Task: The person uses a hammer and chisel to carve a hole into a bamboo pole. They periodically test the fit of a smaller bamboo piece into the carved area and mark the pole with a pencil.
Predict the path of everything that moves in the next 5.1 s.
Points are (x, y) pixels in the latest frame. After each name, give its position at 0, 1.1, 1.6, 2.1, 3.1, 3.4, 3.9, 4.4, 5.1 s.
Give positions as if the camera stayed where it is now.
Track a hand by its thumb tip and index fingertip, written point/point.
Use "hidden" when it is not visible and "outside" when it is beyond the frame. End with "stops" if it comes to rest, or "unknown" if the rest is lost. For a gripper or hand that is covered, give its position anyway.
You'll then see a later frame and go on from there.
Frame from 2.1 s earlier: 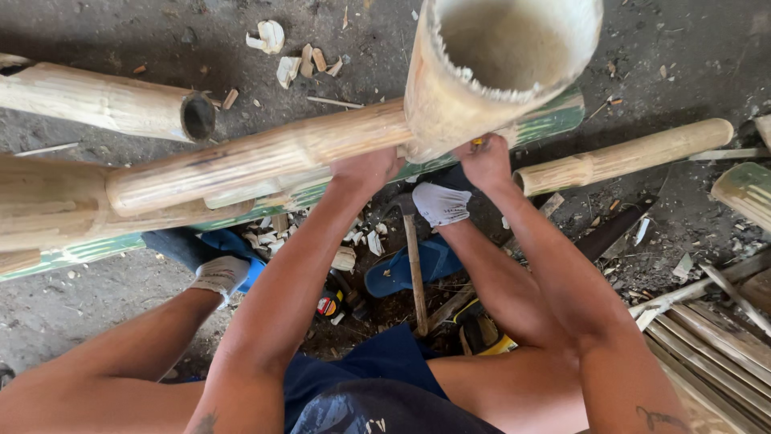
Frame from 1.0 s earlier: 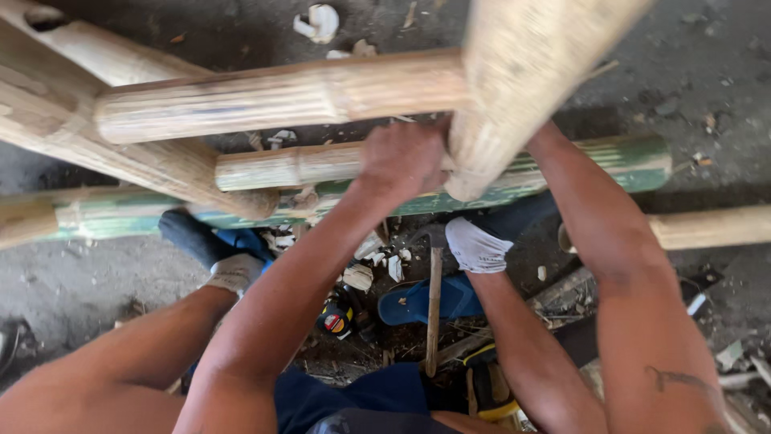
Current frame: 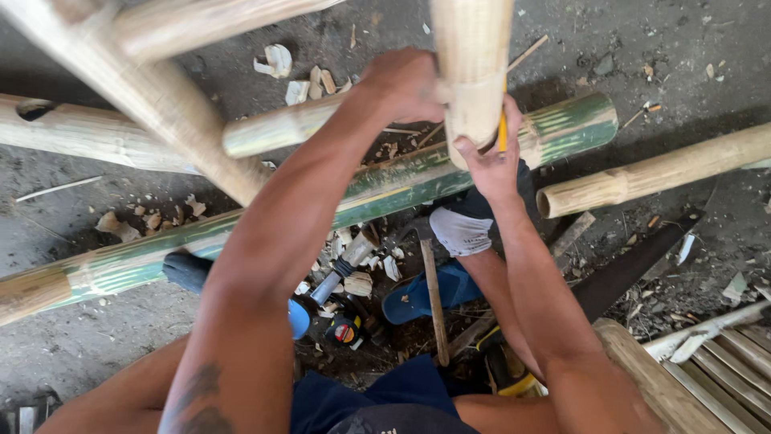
ladder-shaped bamboo frame: (277, 60) (314, 52) stops
yellow pencil: (502, 130) (367, 125) (346, 272) (371, 285) stops
claw hammer with wooden handle: (431, 287) (431, 287) (431, 287) (447, 259) (289, 243) (206, 238) (19, 312) outside outside
chisel with wooden handle: (343, 268) (343, 268) (343, 268) (358, 247) (149, 230) (160, 216) (134, 251) (157, 257) (166, 234)
left hand: (431, 118)/(425, 100) (330, 198)/(326, 180) (334, 262)/(330, 247) (377, 256)/(369, 223) (200, 191)/(190, 187) (225, 184)/(220, 178) (199, 208)/(189, 201) (207, 204)/(193, 197) (217, 196)/(213, 189)
right hand: (463, 138)/(503, 97) (369, 134)/(364, 115) (363, 282)/(344, 269) (451, 253)/(467, 238) (331, 231)/(332, 222) (280, 227)/(277, 210) (157, 247)/(164, 231) (136, 262)/(135, 236) (35, 279)/(38, 237)

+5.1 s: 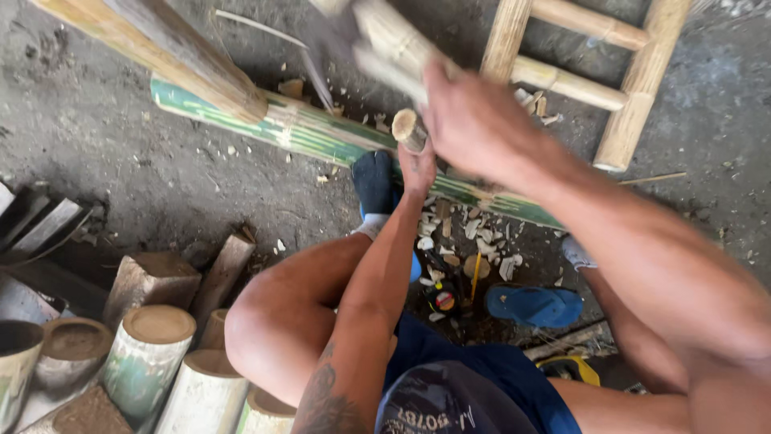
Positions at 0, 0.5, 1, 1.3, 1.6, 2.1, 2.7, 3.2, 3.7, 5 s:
claw hammer with wooden handle: (392, 75) (401, 85) (497, 166) (587, 188) (652, 65) (518, 161) (540, 192) (572, 234) (590, 238) outside
chisel with wooden handle: (412, 136) (409, 138) (422, 139) (439, 163) (443, 162) (446, 164) (494, 127) (511, 136) (563, 139) (593, 191)
left hand: (429, 134)/(424, 125) (431, 139)/(427, 133) (442, 142)/(432, 138) (450, 151)/(442, 146) (450, 155)/(443, 154) (442, 154)/(439, 149) (492, 126)/(483, 129) (508, 135)/(487, 125) (567, 147)/(551, 119) (568, 215)/(582, 195)
right hand: (436, 107)/(443, 79) (441, 120)/(447, 96) (500, 213)/(508, 207) (552, 204)/(567, 192) (572, 96)/(592, 55) (501, 179)/(502, 173) (519, 198)/(520, 203) (539, 239)/(539, 243) (555, 246)/(554, 248) (764, 266)/(740, 256)

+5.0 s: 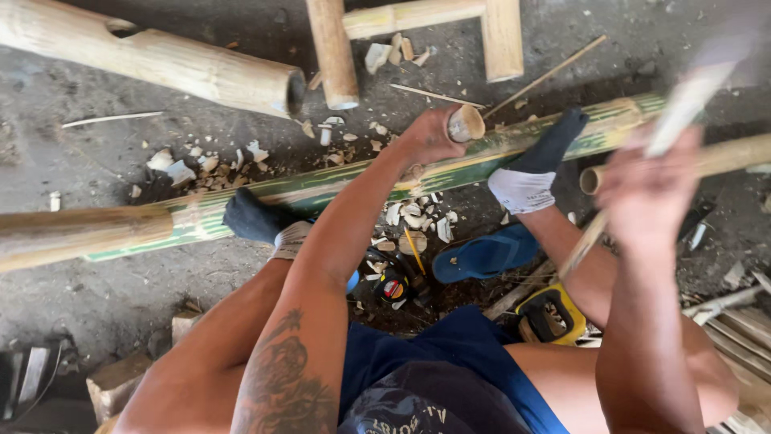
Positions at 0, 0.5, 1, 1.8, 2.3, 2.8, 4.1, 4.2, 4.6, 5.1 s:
claw hammer with wooden handle: (665, 133) (680, 126) (700, 119) (488, 185) (504, 171) (463, 175) (326, 91) (294, 139) (161, 111) (110, 101)
chisel with wooden handle: (453, 130) (458, 133) (456, 136) (458, 140) (340, 102) (298, 139) (312, 148) (313, 146) (303, 155) (313, 152)
left hand: (461, 152)/(470, 122) (457, 156)/(463, 125) (455, 160)/(461, 122) (461, 163)/(466, 122) (354, 79)/(338, 69) (299, 119)/(291, 116) (336, 141)/(315, 126) (329, 137)/(317, 130) (319, 142)/(310, 132) (332, 143)/(323, 130)
right hand: (664, 138)/(637, 135) (709, 133)/(664, 138) (715, 142)/(686, 139) (502, 191)/(507, 183) (490, 193)/(493, 190) (449, 194)/(455, 190) (362, 137)/(357, 105) (327, 162)/(322, 138) (233, 151)/(222, 127) (192, 140)/(136, 91)

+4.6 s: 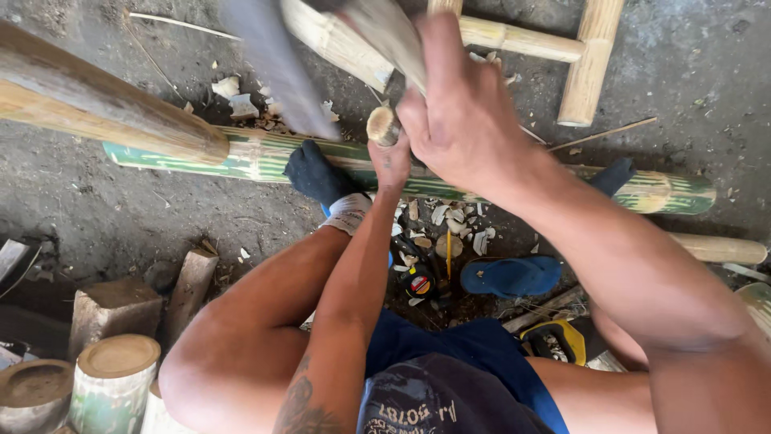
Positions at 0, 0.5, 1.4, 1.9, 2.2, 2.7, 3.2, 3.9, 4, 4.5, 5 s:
claw hammer with wooden handle: (385, 36) (369, 10) (416, 127) (515, 192) (510, 210) (504, 222) (512, 216) (526, 215) (545, 203) (566, 187) (542, 189)
chisel with wooden handle: (385, 133) (393, 133) (388, 135) (417, 109) (442, 100) (429, 121) (483, 107) (466, 113) (493, 132) (523, 152) (514, 149)
left hand: (406, 125)/(399, 115) (415, 130)/(409, 116) (419, 142)/(414, 139) (430, 95)/(430, 99) (466, 85)/(463, 86) (457, 114)/(441, 98) (509, 110)/(500, 86) (488, 125)/(489, 107) (500, 142)/(506, 116) (522, 176)/(540, 147) (517, 179)/(524, 153)
right hand: (422, 92)/(433, 67) (410, 69)/(404, 8) (449, 155)/(449, 141) (514, 208)/(515, 203) (505, 221)/(505, 216) (493, 224)/(495, 221) (499, 224)/(501, 219) (513, 221)/(514, 214) (528, 213)/(532, 206) (554, 199)/(580, 166) (535, 202)/(540, 192)

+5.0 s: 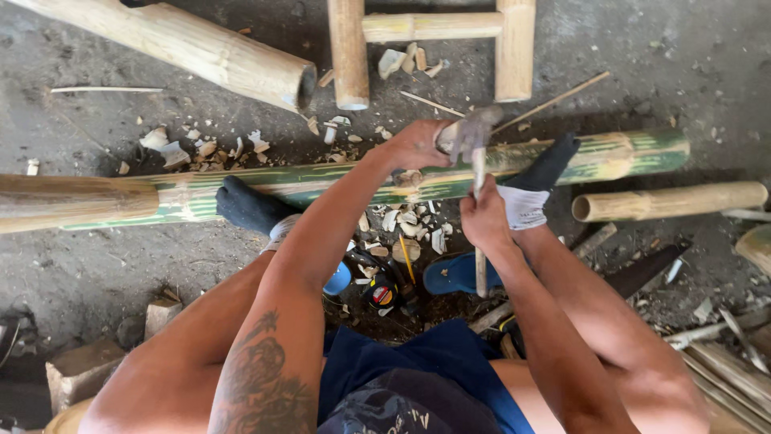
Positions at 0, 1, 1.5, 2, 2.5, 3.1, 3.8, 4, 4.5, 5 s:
claw hammer with wooden handle: (479, 178) (480, 184) (485, 205) (464, 211) (455, 207) (277, 158) (205, 96) (308, 182) (278, 137) (435, 184)
chisel with wooden handle: (445, 141) (442, 149) (378, 111) (302, 166) (315, 165) (314, 168) (323, 173) (323, 168) (319, 162) (325, 149)
left hand: (452, 172)/(457, 143) (445, 169)/(455, 137) (405, 122)/(378, 90) (313, 152)/(303, 145) (329, 154)/(323, 148) (332, 157)/(320, 150) (338, 157)/(325, 151) (344, 158)/(327, 151) (343, 152)/(331, 141) (342, 142)/(333, 135)
right hand: (474, 193)/(479, 181) (473, 195)/(478, 188) (477, 217)/(478, 213) (460, 227)/(460, 221) (448, 216)/(448, 204) (324, 178)/(316, 153) (271, 146)/(245, 105) (338, 184)/(340, 177) (306, 158)/(297, 134) (435, 202)/(440, 192)

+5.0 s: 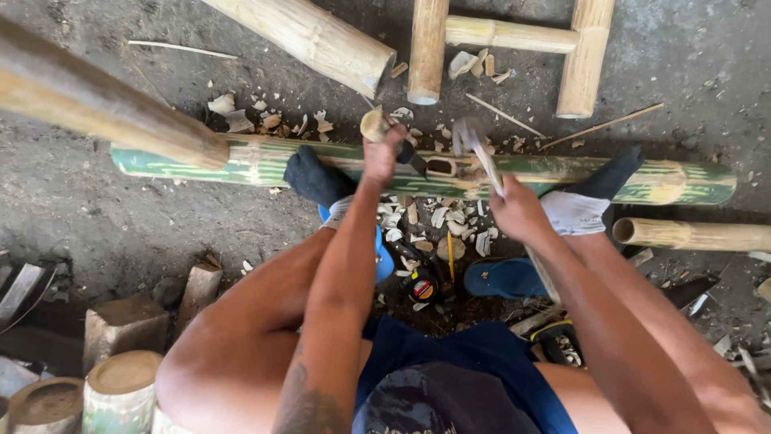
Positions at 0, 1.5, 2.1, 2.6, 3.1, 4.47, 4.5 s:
claw hammer with wooden handle: (494, 178) (506, 216) (509, 218) (753, 191) (700, 169) (537, 192) (536, 193)
chisel with wooden handle: (388, 136) (494, 118) (502, 133) (507, 147) (516, 155) (495, 159) (491, 158)
left hand: (405, 131)/(397, 124) (528, 131)/(514, 104) (517, 148)/(517, 115) (515, 178)/(528, 136) (517, 177)/(530, 144) (501, 176)/(496, 153) (497, 169)/(486, 149)
right hand: (492, 195)/(497, 187) (496, 226)/(498, 221) (498, 227)/(499, 223) (717, 189)/(741, 183) (699, 177)/(697, 182) (534, 219)/(540, 212) (535, 220)/(539, 214)

